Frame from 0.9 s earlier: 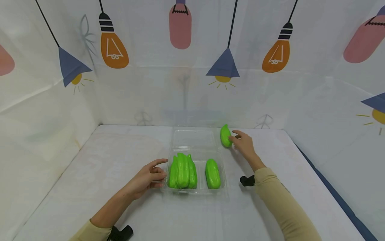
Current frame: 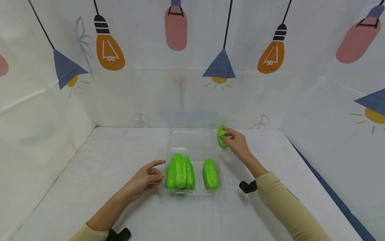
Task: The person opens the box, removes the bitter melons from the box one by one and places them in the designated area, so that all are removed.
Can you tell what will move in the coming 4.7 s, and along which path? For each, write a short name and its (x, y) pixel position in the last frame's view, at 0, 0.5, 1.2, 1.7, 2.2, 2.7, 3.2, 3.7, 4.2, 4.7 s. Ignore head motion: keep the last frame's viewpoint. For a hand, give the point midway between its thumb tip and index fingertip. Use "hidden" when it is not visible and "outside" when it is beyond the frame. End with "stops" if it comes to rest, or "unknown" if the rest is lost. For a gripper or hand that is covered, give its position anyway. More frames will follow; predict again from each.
green bitter melon: (180, 171) (180, 171) (180, 171) (180, 171) (180, 171) (180, 171) (179, 172) (180, 171) (181, 169) (185, 163)
right hand: (222, 132) (214, 136) (198, 150) (189, 162) (185, 169) (182, 170) (177, 171) (178, 170) (181, 170) (184, 165)

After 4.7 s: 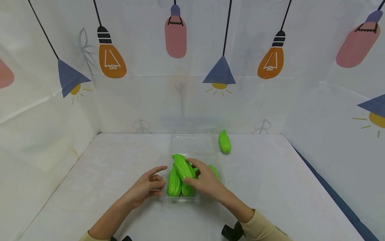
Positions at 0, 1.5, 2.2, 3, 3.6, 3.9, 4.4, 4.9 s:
green bitter melon: (185, 169) (198, 150) (209, 142) (223, 138) (231, 137) (233, 137) stops
right hand: (184, 171) (200, 153) (212, 145) (227, 141) (235, 140) (237, 140) (240, 141) (240, 142)

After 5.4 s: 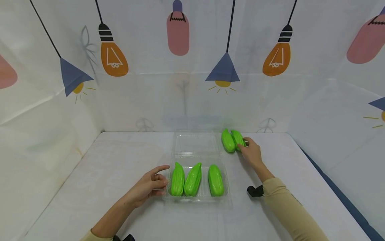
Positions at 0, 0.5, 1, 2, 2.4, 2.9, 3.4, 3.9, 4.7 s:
right hand: (243, 142) (243, 142) (244, 141) (244, 138) (237, 139) (227, 144) (217, 153) (211, 165) (210, 174)

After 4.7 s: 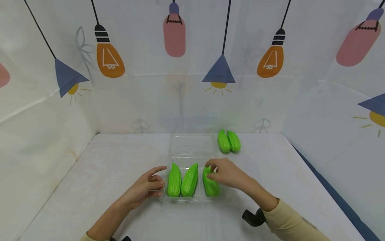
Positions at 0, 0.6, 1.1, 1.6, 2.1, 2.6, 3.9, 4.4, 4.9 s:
green bitter melon: (210, 182) (206, 183) (204, 183) (202, 182) (204, 181) (203, 180) (205, 168) (210, 161) (216, 154)
right hand: (208, 174) (206, 181) (200, 182) (198, 181) (201, 182) (204, 180) (209, 171) (214, 163) (220, 155)

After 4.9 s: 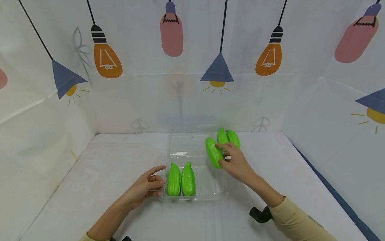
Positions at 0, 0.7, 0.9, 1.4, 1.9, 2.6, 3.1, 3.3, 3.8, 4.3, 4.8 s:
green bitter melon: (215, 153) (227, 144) (230, 142) (239, 139) (244, 138) (245, 141) (244, 141) stops
right hand: (218, 154) (232, 145) (235, 143) (245, 140) (251, 139) (252, 141) (250, 141) (250, 140) (249, 140) (250, 140) (252, 139)

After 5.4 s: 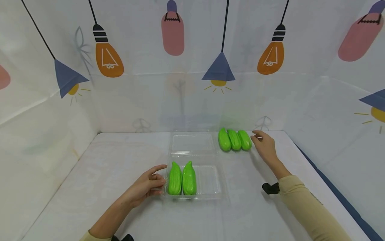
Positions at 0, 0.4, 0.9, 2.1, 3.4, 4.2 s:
right hand: (255, 134) (246, 135) (235, 140) (210, 157) (190, 174) (187, 181)

